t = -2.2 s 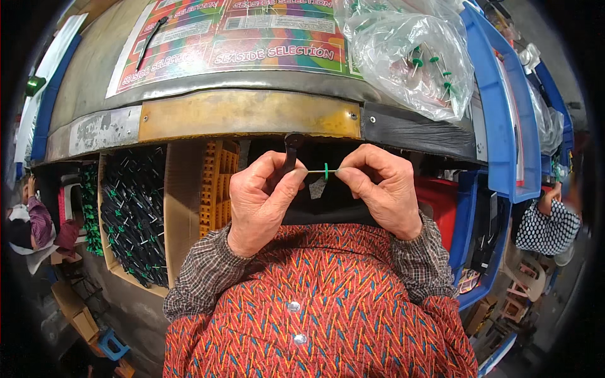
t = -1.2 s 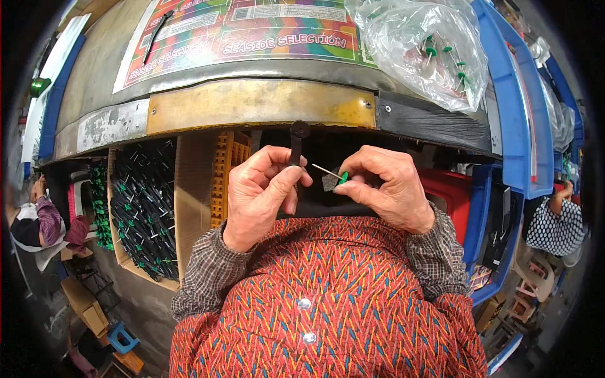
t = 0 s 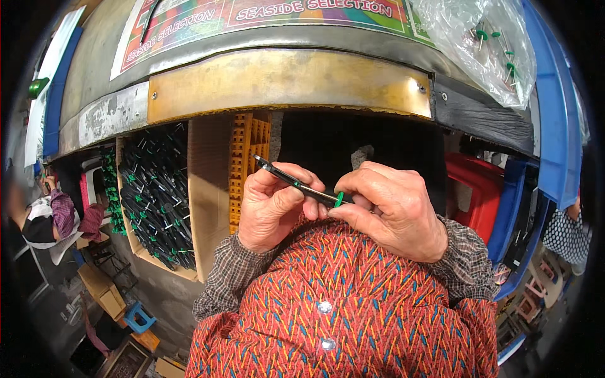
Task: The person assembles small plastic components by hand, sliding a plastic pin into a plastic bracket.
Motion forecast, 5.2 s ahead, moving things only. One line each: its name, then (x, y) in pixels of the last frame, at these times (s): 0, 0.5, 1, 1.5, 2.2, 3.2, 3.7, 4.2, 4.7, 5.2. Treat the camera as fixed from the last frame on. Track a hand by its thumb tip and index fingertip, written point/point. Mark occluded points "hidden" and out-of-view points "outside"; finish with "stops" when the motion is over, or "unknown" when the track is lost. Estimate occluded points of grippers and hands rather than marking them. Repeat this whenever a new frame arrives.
metal pin with green gear: (339, 199) (337, 197) (338, 197) (342, 195) (343, 198) (346, 192) (357, 190) (375, 186) (372, 179) (369, 178)
black plastic bracket: (298, 184) (298, 183) (299, 184) (307, 181) (306, 182) (311, 179) (329, 180) (360, 191) (364, 184) (361, 180)
left hand: (293, 194)/(305, 176) (295, 193)/(304, 176) (300, 189)/(306, 177) (307, 189)/(311, 179) (316, 196)/(315, 190) (319, 195)/(317, 191) (328, 198)/(325, 182) (359, 198)/(355, 187) (361, 189)/(356, 180) (359, 185)/(352, 176)
right hand: (338, 214)/(348, 195) (338, 212)/(346, 192) (333, 211)/(347, 197) (344, 202)/(347, 184) (342, 213)/(351, 186) (339, 209)/(350, 186) (349, 204)/(358, 183) (368, 199)/(371, 178) (371, 191)/(368, 175) (369, 187)/(364, 178)

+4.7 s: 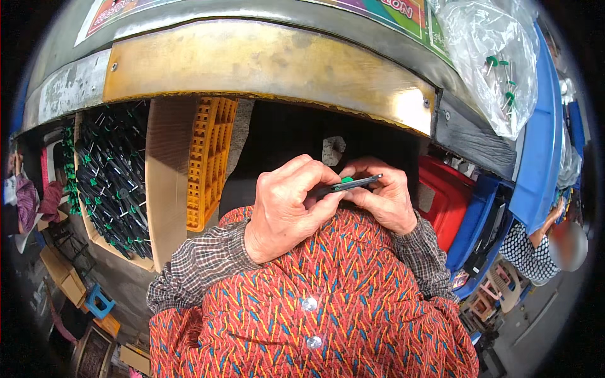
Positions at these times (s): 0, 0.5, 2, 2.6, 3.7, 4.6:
metal pin with green gear: (347, 180) (343, 179) (345, 179) (345, 189) (366, 196) (361, 196)
left hand: (336, 192)/(333, 182) (333, 187)/(328, 177) (333, 183)/(327, 175) (345, 197)/(349, 173) (364, 200)/(367, 188) (358, 200)/(361, 190)
right hand: (344, 194)/(343, 176) (343, 189)/(337, 177) (347, 183)/(344, 177) (354, 190)/(354, 183) (548, 184)/(547, 183) (534, 169)/(534, 174)

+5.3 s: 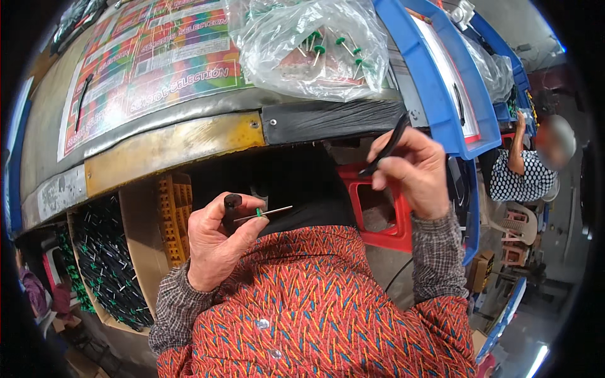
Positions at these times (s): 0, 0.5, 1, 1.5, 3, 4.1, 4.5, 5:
metal pin with green gear: (259, 214) (271, 219) (281, 213) (282, 209) (283, 210) (293, 213) (291, 213) (279, 211)
black plastic bracket: (230, 214) (240, 219) (257, 212) (259, 210) (266, 215) (282, 235) (271, 222) (261, 213)
black plastic bracket: (387, 149) (342, 190) (327, 197) (321, 199) (316, 200) (305, 204) stops
left hand: (260, 221)/(257, 205) (274, 227)/(269, 211) (283, 221)/(279, 203) (283, 217)/(279, 201) (285, 215)/(280, 200) (280, 232)/(282, 216) (284, 226)/(280, 211) (278, 219)/(276, 202)
right hand: (381, 161)/(380, 150) (336, 198)/(333, 186) (325, 206)/(320, 192) (316, 208)/(313, 193) (310, 205)/(306, 195) (306, 214)/(304, 210) (307, 210)/(302, 177) (310, 203)/(297, 185)

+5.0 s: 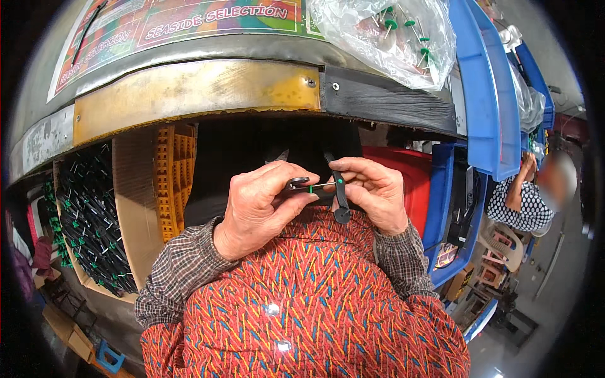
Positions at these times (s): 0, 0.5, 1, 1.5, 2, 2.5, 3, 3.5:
metal pin with green gear: (311, 189) (310, 181) (306, 179) (299, 172) (299, 170) (295, 176) (286, 178) (277, 186)
black plastic bracket: (289, 188) (285, 180) (278, 173) (272, 167) (274, 173) (278, 204) (271, 205) (267, 207)
black plastic bracket: (339, 185) (338, 169) (334, 162) (320, 151) (314, 141) (305, 142) (293, 147) (280, 162)
left hand: (307, 198)/(310, 179) (310, 190)/(312, 171) (298, 177)/(310, 168) (289, 166)/(298, 135) (296, 172)/(299, 131) (289, 185)/(292, 119) (280, 168)/(278, 120) (257, 155)/(267, 138)
right hand: (343, 185)/(333, 162) (335, 182)/(328, 174) (333, 177)/(327, 171) (323, 165)/(316, 161) (280, 216)/(325, 125) (290, 209)/(319, 133) (288, 208)/(304, 146) (283, 214)/(288, 161)

